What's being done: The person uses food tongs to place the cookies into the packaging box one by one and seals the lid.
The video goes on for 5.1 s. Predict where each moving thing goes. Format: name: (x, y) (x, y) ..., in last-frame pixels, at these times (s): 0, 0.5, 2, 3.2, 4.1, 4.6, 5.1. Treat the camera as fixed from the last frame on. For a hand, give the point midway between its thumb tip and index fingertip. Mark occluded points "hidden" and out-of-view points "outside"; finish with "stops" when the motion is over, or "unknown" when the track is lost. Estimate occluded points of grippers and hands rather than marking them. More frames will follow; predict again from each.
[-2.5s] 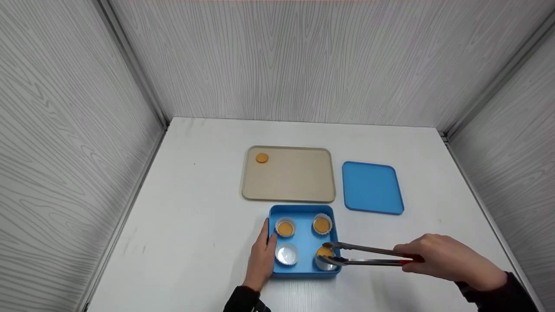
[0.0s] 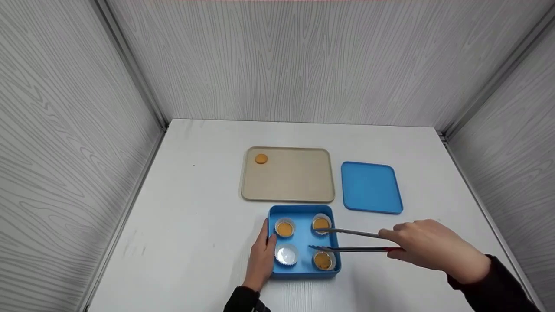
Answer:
metal tongs with red handles: (369, 243) (366, 221) (332, 183) (313, 174) (299, 174) (294, 171) (292, 171)
right hand: (383, 246) (380, 226) (346, 191) (326, 184) (307, 183) (302, 180) (299, 178)

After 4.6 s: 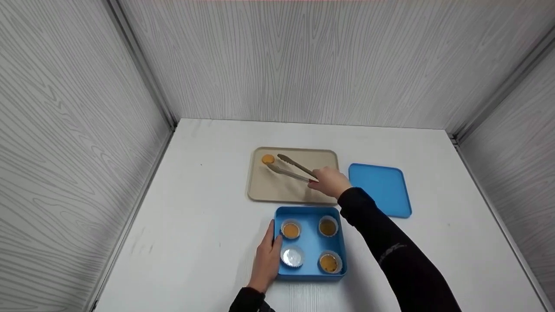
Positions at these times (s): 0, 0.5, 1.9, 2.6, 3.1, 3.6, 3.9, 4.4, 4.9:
metal tongs with red handles: (301, 172) (299, 172) (305, 173) (319, 173) (327, 177) (335, 184) (338, 187) (343, 200) (349, 212)
round golden cookie: (268, 159) (268, 159) (274, 161) (288, 158) (292, 159) (298, 163) (298, 166) (300, 175) (302, 187)
right hand: (308, 181) (306, 180) (310, 179) (326, 182) (333, 185) (343, 192) (344, 195) (350, 206) (357, 219)

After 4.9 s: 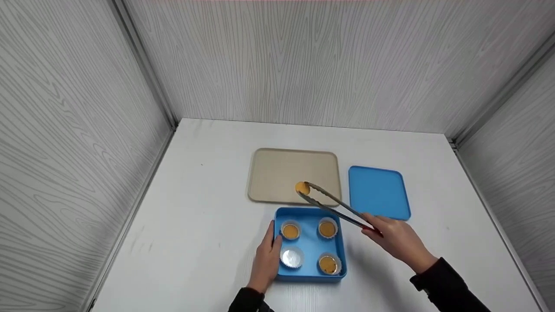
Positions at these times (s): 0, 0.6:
metal tongs with red handles: (349, 214) (353, 237)
round golden cookie: (303, 188) (301, 214)
right hand: (357, 221) (363, 244)

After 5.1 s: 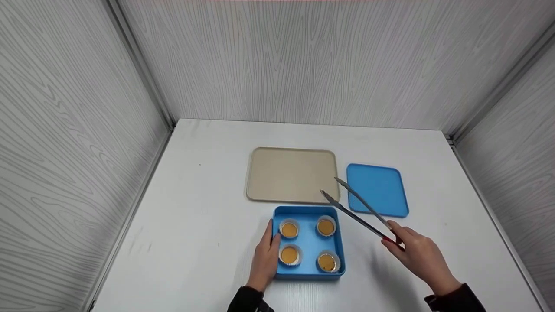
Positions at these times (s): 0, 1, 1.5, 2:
metal tongs with red handles: (372, 220) (398, 203) (406, 209) (414, 215)
right hand: (382, 229) (402, 221) (407, 225) (412, 230)

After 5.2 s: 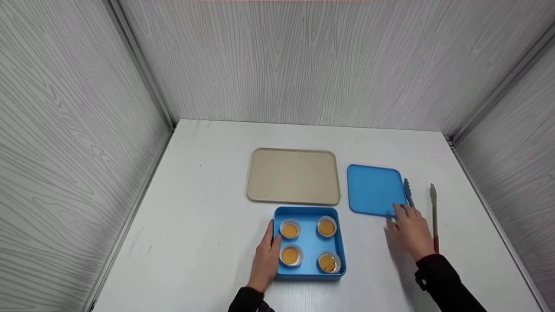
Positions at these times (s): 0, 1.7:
right hand: (388, 209) (384, 197)

